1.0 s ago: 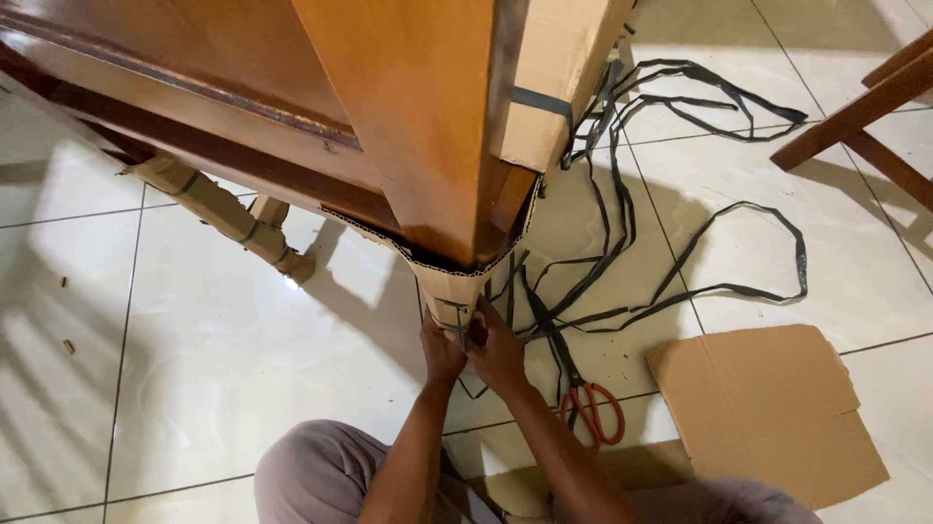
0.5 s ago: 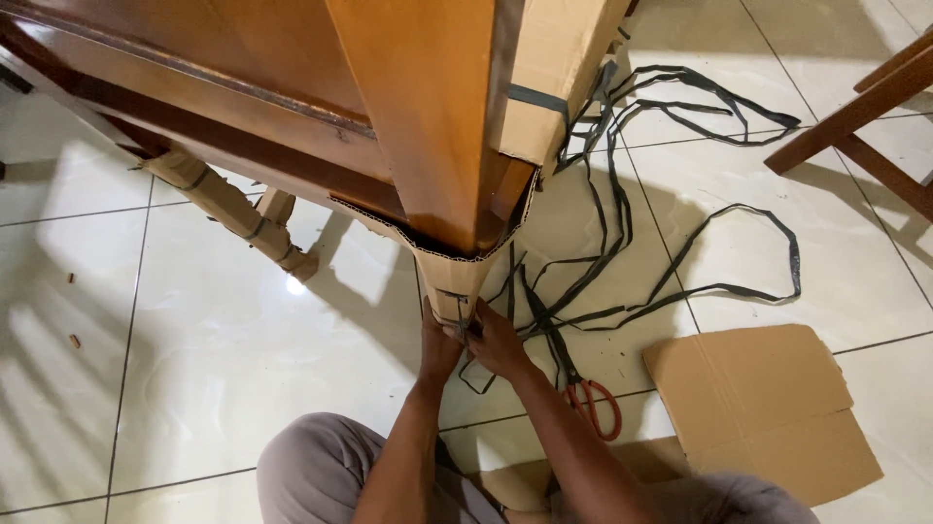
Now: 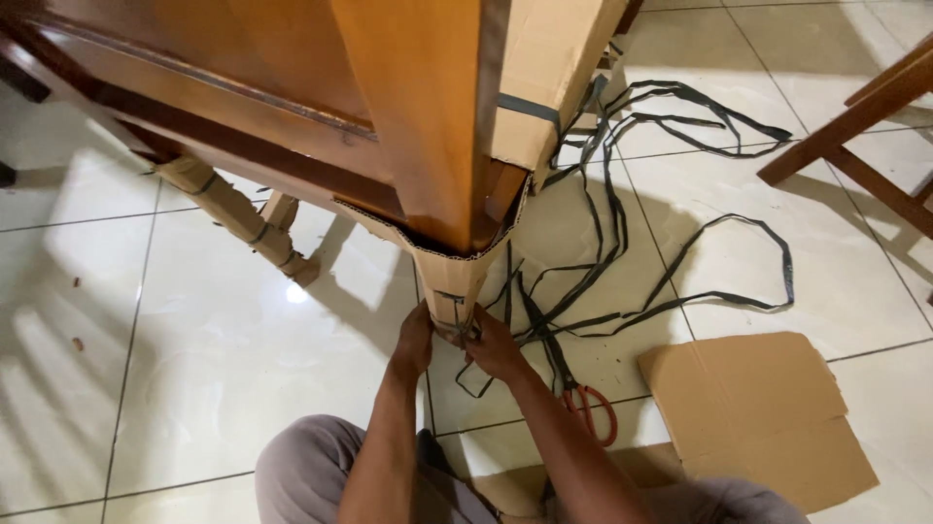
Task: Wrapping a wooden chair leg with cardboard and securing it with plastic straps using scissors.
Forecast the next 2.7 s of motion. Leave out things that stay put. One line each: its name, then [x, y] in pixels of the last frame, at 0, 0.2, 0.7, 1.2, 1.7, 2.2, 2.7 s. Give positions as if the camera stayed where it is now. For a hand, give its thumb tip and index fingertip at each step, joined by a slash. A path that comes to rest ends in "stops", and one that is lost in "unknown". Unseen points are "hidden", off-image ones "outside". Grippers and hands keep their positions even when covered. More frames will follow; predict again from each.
left hand: [436, 301]/[443, 295] [439, 301]/[448, 305] [435, 295]/[448, 295] [418, 322]/[422, 325] [446, 352]/[451, 354] [455, 361]/[462, 364] [464, 366]/[466, 367]
right hand: [461, 332]/[456, 299] [460, 336]/[460, 301] [448, 331]/[458, 299] [464, 340]/[476, 313] [470, 360]/[467, 343] [475, 379]/[465, 357] [483, 399]/[464, 386]

